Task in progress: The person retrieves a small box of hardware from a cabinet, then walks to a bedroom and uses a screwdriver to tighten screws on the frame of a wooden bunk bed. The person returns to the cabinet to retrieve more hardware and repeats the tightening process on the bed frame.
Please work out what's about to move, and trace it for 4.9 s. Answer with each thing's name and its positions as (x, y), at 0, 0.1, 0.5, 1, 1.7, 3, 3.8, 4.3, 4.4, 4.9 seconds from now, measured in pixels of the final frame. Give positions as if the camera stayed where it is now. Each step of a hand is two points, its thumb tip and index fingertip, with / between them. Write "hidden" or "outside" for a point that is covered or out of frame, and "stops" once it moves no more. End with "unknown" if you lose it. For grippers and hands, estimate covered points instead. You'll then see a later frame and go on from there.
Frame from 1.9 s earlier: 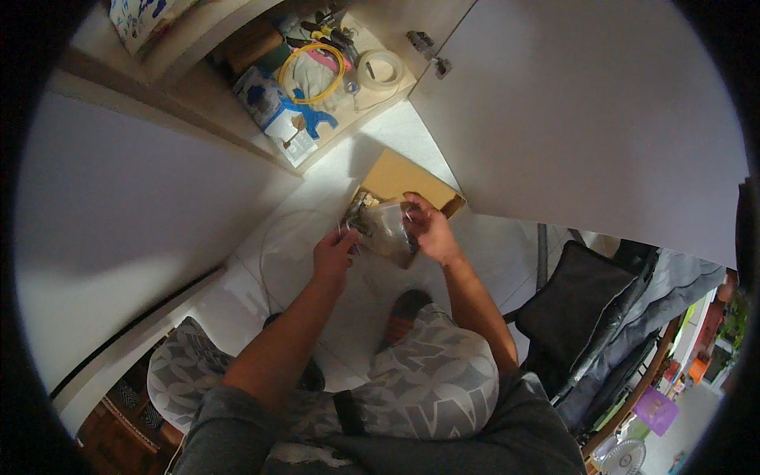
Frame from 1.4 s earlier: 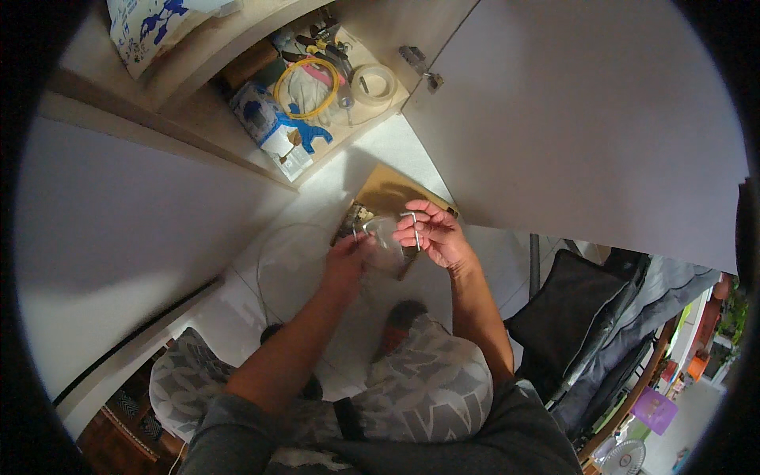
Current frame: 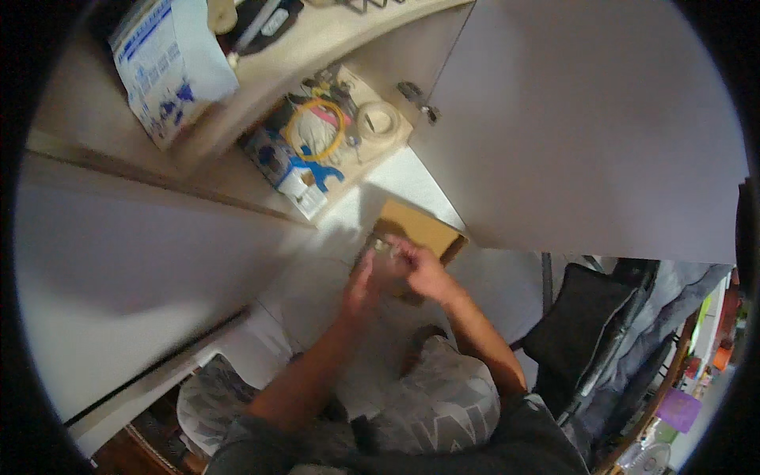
small cardboard hardware box: (411, 246) (411, 246) (403, 249) (385, 265) (398, 249) (384, 253) (386, 212) hidden hidden hidden
small clear plastic bag: (387, 264) (389, 265) (395, 269) (398, 265) (402, 259) hidden hidden hidden hidden hidden
left hand: (364, 268)/(374, 259) (352, 263)/(372, 256) (350, 270)/(358, 274) (341, 298)/(342, 295) (376, 320)/(368, 321) (381, 281)/(377, 276) (382, 211)/(380, 222) (341, 295)/(348, 294) (330, 277)/(341, 274) (332, 278)/(341, 277)
right hand: (400, 264)/(387, 242) (383, 271)/(366, 252) (411, 221)/(421, 196) (403, 289)/(402, 247) (422, 265)/(426, 240) (401, 278)/(418, 241) (441, 233)/(436, 201) (285, 117)/(290, 91) (276, 126)/(274, 101) (353, 125)/(355, 118)

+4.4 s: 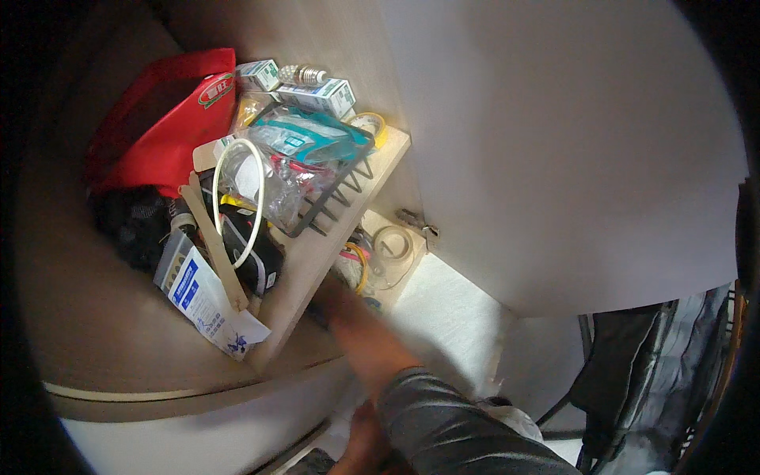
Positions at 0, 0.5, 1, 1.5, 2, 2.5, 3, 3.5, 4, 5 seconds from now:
left hand: (383, 395)/(393, 389) (388, 391)/(396, 388) (376, 447)/(384, 445) unknown
right hand: (307, 272)/(298, 250) (368, 264)/(368, 256) (416, 464)/(420, 452) unknown

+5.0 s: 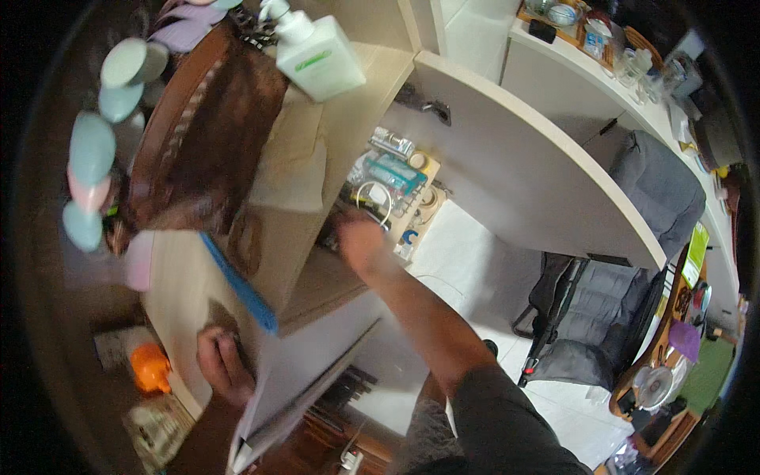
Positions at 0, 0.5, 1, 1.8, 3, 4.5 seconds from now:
dark-handled screwdriver: hidden hidden (460, 392) outside hidden hidden
left hand: (222, 335)/(226, 330) (232, 342)/(232, 336) (242, 291)/(239, 288) outside unknown
right hand: (347, 229)/(344, 219) (302, 206)/(308, 198) (448, 397)/(457, 381) outside unknown

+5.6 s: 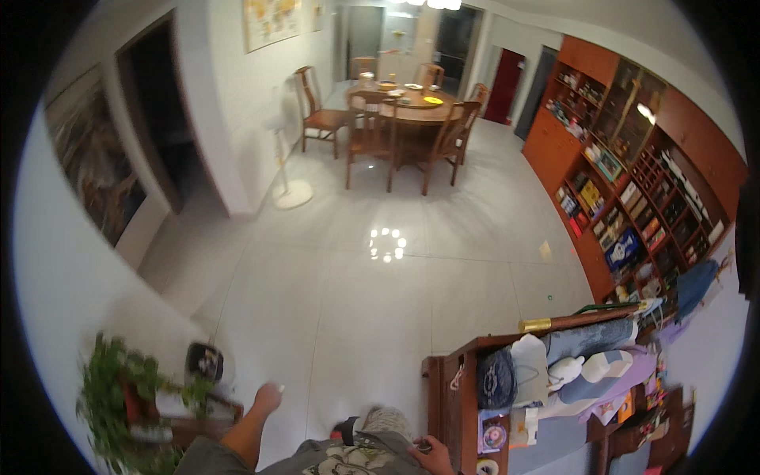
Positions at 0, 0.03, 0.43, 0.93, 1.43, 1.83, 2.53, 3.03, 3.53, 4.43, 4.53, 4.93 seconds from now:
handful of metal screws: hidden hidden hidden hidden hidden hidden (489, 85) (457, 72) (419, 64) (366, 52) (362, 53) (350, 54)
dark-handled screwdriver: (422, 448) (419, 435) (470, 243) hidden hidden hidden hidden hidden hidden (370, 51) (370, 49) (364, 48)
left hand: (278, 391)/(277, 391) (284, 366)/(284, 366) (372, 210)/(375, 213) (442, 157)/(445, 158) (506, 121)/(508, 124) (502, 103)/(503, 103) (488, 84)/(489, 85) (458, 71)/(457, 72) (419, 64)/(418, 65) (365, 51)/(365, 52) (361, 52)/(361, 53) (349, 53)/(349, 54)
right hand: (412, 449)/(417, 441) (414, 437)/(419, 429) (461, 241)/(465, 241) (492, 231)/(492, 235) (525, 182)/(525, 187) (538, 147)/(539, 150) (515, 123)/(517, 126) (480, 99)/(482, 101) (448, 90)/(450, 92) (369, 50)/(369, 51) stops

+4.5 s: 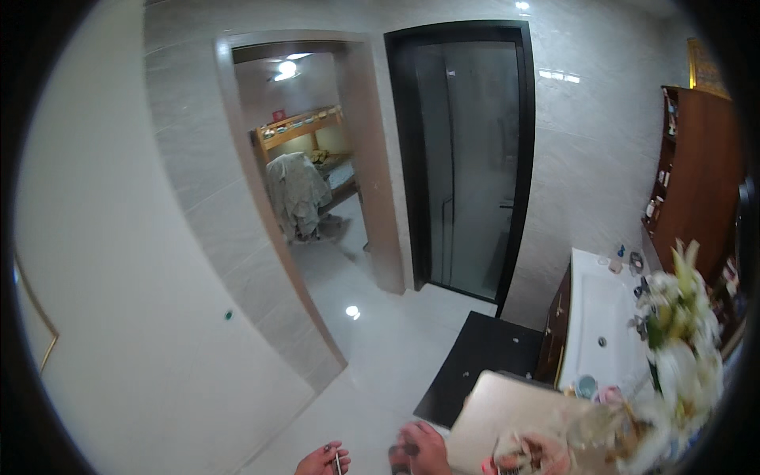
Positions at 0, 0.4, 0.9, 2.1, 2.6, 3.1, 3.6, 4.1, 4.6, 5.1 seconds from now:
handful of metal screws: (336, 461) (352, 335) hidden hidden hidden hidden hidden hidden hidden hidden
dark-handled screwdriver: (405, 452) (424, 332) hidden (313, 183) (315, 183) (317, 184) (318, 184) (303, 178) (291, 173) (280, 169)
office chair draped with a white cloth: (298, 195) (298, 195) (298, 195) (298, 195) (294, 184) (296, 182) (299, 175) (308, 167) (300, 159) (264, 149)
left hand: (330, 455)/(338, 447) (352, 328)/(356, 328) (338, 261)/(341, 261) (264, 199)/(263, 200) (267, 179)/(265, 183) (269, 184)/(272, 186) (279, 179)/(282, 181) (302, 185)/(303, 186) (308, 180)/(309, 185) (278, 173)/(280, 173)
right hand: (410, 432)/(402, 436) (431, 325)/(426, 327) (383, 238)/(384, 246) (308, 183)/(312, 182) (303, 174)/(311, 173) (309, 177)/(315, 179) (317, 183)/(317, 186) (324, 176)/(326, 179) (318, 166)/(320, 168) (281, 166)/(281, 168)

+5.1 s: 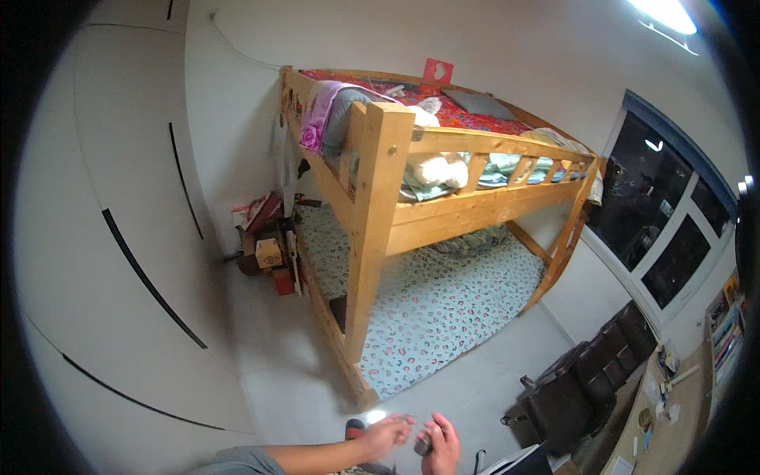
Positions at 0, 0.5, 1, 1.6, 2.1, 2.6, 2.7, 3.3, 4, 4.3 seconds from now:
handful of metal screws: hidden (318, 278) (333, 255) hidden hidden hidden hidden hidden hidden hidden
dark-handled screwdriver: (423, 445) (352, 324) (332, 286) (298, 280) (279, 303) (283, 270) (283, 266) (291, 246) (290, 250) (308, 242)
left hand: (404, 423)/(411, 425) (340, 280)/(338, 277) (334, 264)/(340, 262) (319, 279)/(318, 288) (295, 312)/(293, 319) (301, 274)/(297, 279) (301, 270)/(296, 274) (307, 250)/(300, 255) (305, 254)/(299, 259) (322, 237)/(332, 245)
right hand: (436, 430)/(432, 422) (345, 334)/(353, 320) (319, 288)/(341, 283) (307, 277)/(319, 270) (311, 294)/(312, 296) (354, 256)/(354, 253) (354, 255)/(352, 250) (353, 252)/(353, 253) (363, 250)/(357, 263) (364, 245)/(361, 259)

